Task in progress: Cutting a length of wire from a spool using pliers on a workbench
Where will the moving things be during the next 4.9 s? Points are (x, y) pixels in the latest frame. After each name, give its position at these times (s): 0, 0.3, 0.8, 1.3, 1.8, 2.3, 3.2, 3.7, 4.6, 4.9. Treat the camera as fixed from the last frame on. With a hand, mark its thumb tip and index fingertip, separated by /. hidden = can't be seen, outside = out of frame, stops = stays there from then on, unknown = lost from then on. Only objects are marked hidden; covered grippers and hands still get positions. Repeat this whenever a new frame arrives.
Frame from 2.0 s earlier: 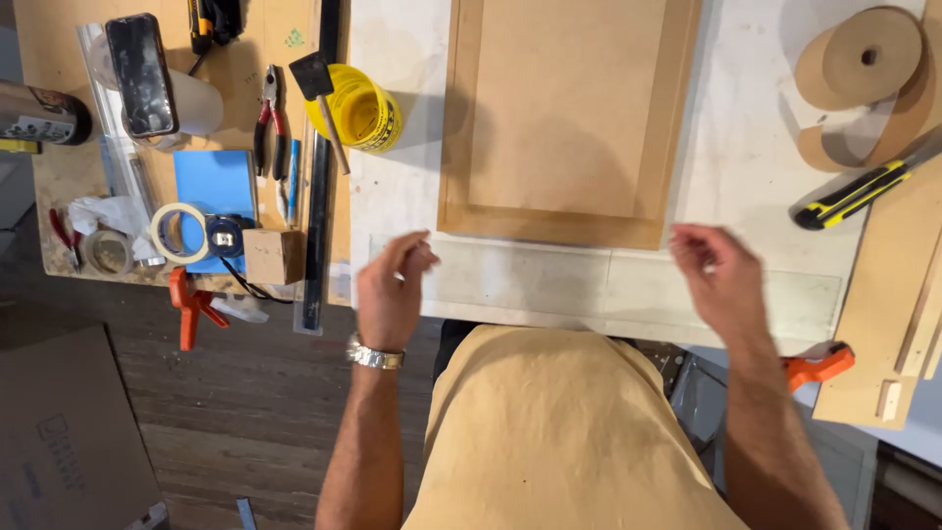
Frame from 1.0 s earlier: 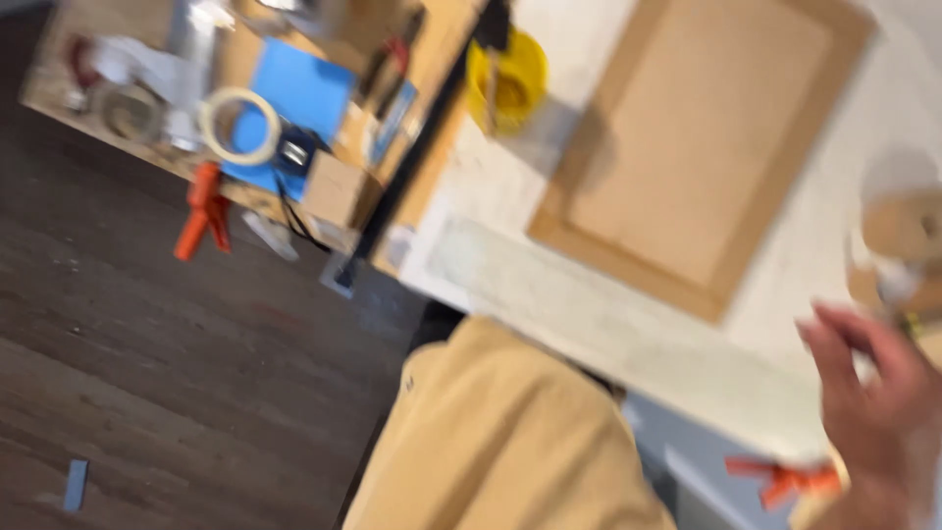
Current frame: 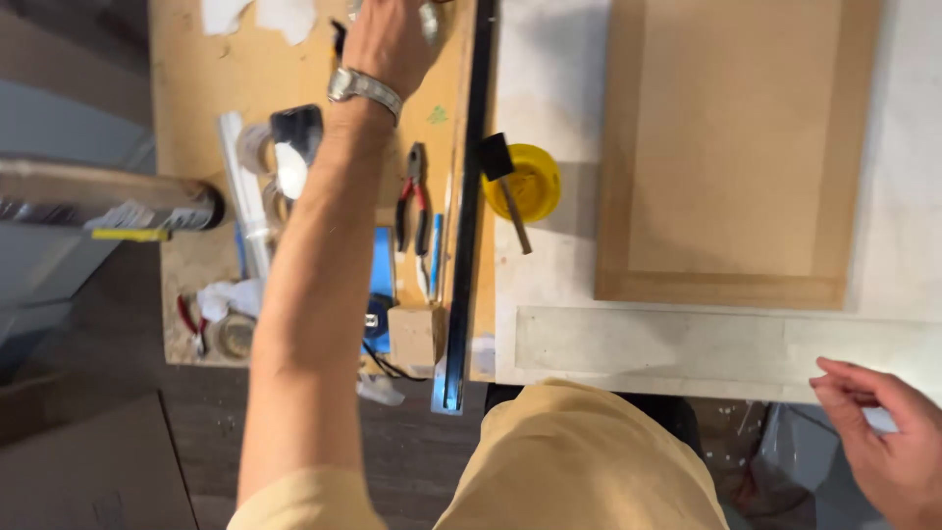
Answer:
coil of silver wire: (400, 12) (392, 41) (702, 270) (818, 341) (814, 328) (817, 329) (852, 340) (834, 317) (793, 332) (809, 323)
left hand: (419, 19)/outside (403, 88)/(401, 84) (645, 351)/(662, 306) (804, 378)/(807, 346) (810, 377)/(799, 341) (790, 375)/(786, 341) (814, 374)/(817, 374) (719, 321)/(771, 315) (787, 342)/(777, 320) (745, 337)/(752, 309)
right hand: (826, 384)/(823, 362) (809, 418)/(806, 397) (788, 387)/(777, 293) (861, 346)/(818, 300) (898, 348)/(926, 310) (845, 367)/(858, 358) (941, 359)/(910, 284) (872, 323)/(883, 280) (790, 361)/(794, 329) (861, 329)/(853, 324)

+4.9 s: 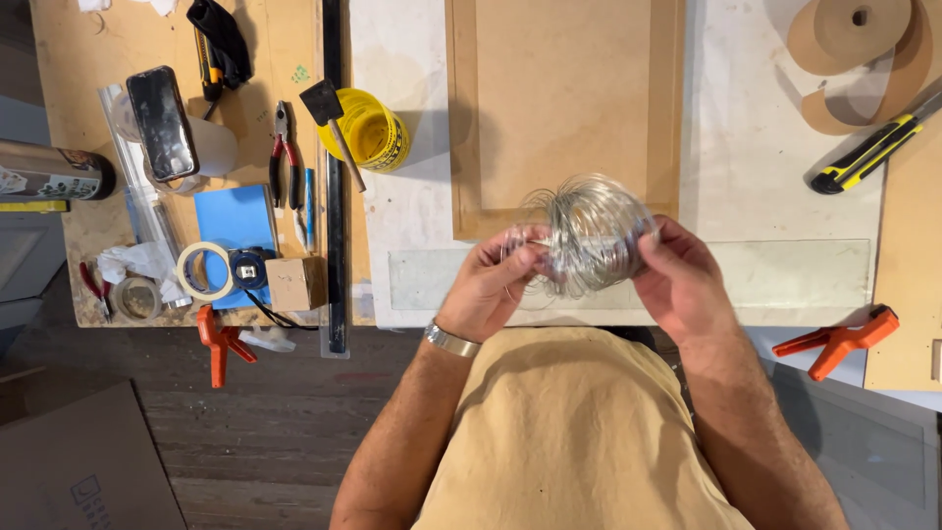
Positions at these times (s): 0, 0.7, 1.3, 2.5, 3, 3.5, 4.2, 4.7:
coil of silver wire: (592, 236) (631, 238) (663, 251) (553, 225) (548, 213) (547, 212) (551, 214) (561, 218)
left hand: (532, 251)/(547, 228) (516, 241)/(534, 237) (532, 246)/(535, 222) (573, 287)/(573, 252) (575, 282)/(569, 252) (576, 271)/(569, 236) (574, 277)/(561, 226) (581, 294)/(574, 261)
right hand: (642, 238)/(638, 235) (713, 198)/(685, 224) (732, 199)/(706, 249) (573, 274)/(585, 275) (591, 261)/(594, 266) (606, 280)/(604, 282) (593, 300)/(601, 305) (577, 283)/(594, 287)

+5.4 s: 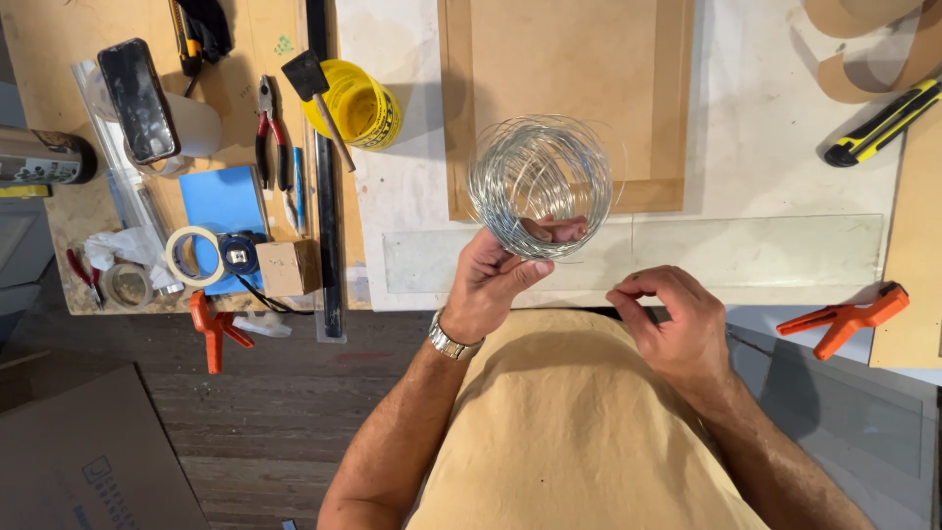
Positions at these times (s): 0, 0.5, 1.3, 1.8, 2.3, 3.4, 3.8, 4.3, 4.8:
coil of silver wire: (542, 188) (567, 221) (570, 246) (581, 261) (564, 240) (573, 238) (617, 258) (614, 260) (602, 250)
left hand: (560, 265)/(553, 236) (556, 304)/(551, 287) (553, 326)/(553, 318) (555, 339)/(558, 338) (562, 323)/(573, 319) (590, 306)/(600, 274) (583, 317)/(611, 287) (580, 323)/(609, 292) (578, 308)/(599, 278)
right hand: (612, 288)/(623, 289) (584, 307)/(591, 306) (618, 322)/(619, 321) (594, 342)/(596, 339) (608, 338)/(616, 337) (618, 311)/(616, 308) (625, 329)/(623, 313) (635, 329)/(618, 343) (658, 339)/(648, 332)

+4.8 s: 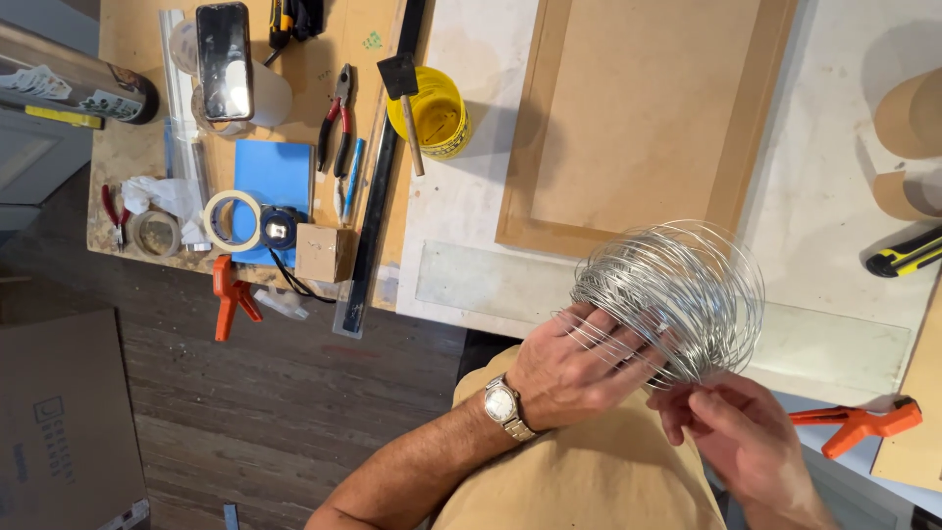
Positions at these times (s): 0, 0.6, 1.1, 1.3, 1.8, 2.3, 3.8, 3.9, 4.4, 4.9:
coil of silver wire: (670, 305) (656, 308) (628, 312) (632, 329) (608, 323) (536, 263) (571, 247) (576, 249) (589, 262) (589, 261)
left hand: (646, 357)/(675, 333) (629, 352)/(659, 333) (598, 356)/(614, 346) (577, 361)/(609, 366) (555, 388)/(567, 372) (516, 324)/(525, 304) (569, 283)/(579, 255) (577, 291)/(585, 261) (622, 342)/(626, 311) (628, 348)/(634, 328)
right hand: (701, 403)/(695, 393) (697, 262)/(704, 267) (685, 226)/(704, 255) (675, 238)/(679, 255) (670, 281)/(674, 261) (738, 243)/(734, 242) (623, 350)/(624, 350) (622, 349)/(622, 348) (637, 366)/(626, 364) (641, 371)/(626, 365)

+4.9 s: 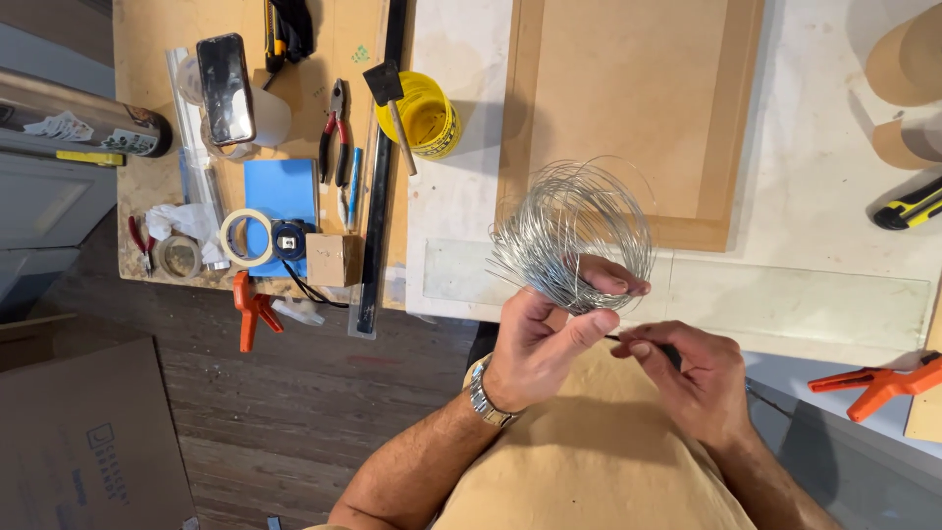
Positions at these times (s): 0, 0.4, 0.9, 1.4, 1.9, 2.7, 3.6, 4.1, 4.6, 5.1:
coil of silver wire: (573, 238) (590, 241) (594, 236) (595, 232) (602, 248) (557, 280) (456, 288) (569, 292) (574, 324) (585, 294)
left hand: (608, 314)/(615, 295) (623, 319)/(632, 301) (615, 313)/(628, 293) (594, 287)/(609, 271) (601, 297)/(622, 286) (542, 288)/(523, 324) (414, 263)/(410, 309) (525, 243)/(520, 295) (584, 272)/(558, 315) (534, 228)/(606, 267)
right hand: (637, 342)/(624, 338) (628, 347)/(618, 338) (627, 349)/(610, 338) (608, 336)/(605, 338) (609, 329)/(603, 322) (816, 140)/(827, 143) unknown

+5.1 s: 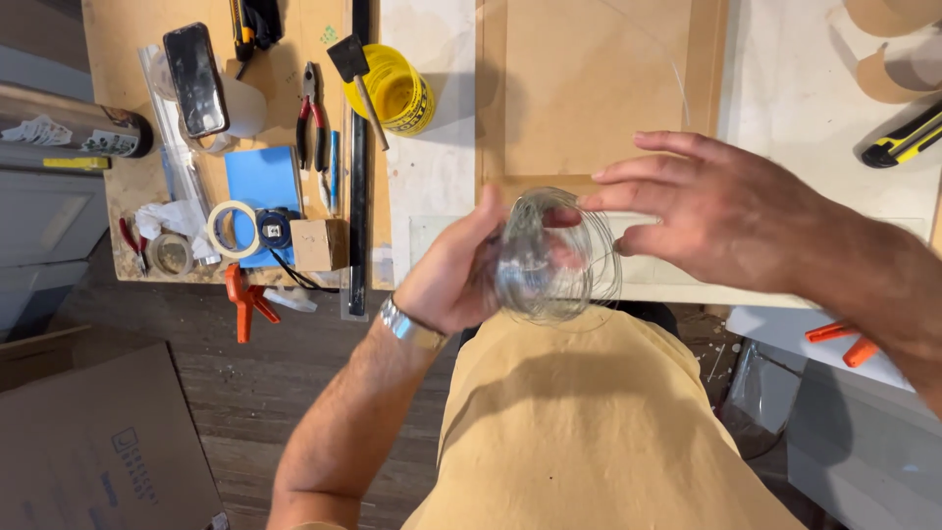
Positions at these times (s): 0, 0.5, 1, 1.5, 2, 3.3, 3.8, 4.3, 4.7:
coil of silver wire: (553, 255) (577, 248) (573, 201) (545, 180) (574, 201) (547, 262) (542, 274) (535, 285) (524, 295)
left hand: (497, 192)/(573, 227) (536, 219)/(595, 199) (559, 262)/(562, 202) (498, 154)/(570, 127) (609, 236)/(620, 160) (565, 307)/(570, 288) (563, 310)/(556, 302) (550, 319)/(552, 311) (530, 323)/(540, 328)
right hand: (632, 237)/(630, 248) (602, 281)/(581, 231) (581, 296)/(594, 241) (664, 258)/(672, 233) (643, 238)/(638, 242) (632, 171)/(638, 159) (700, 171)/(677, 167) (809, 33)/(736, 86) outside

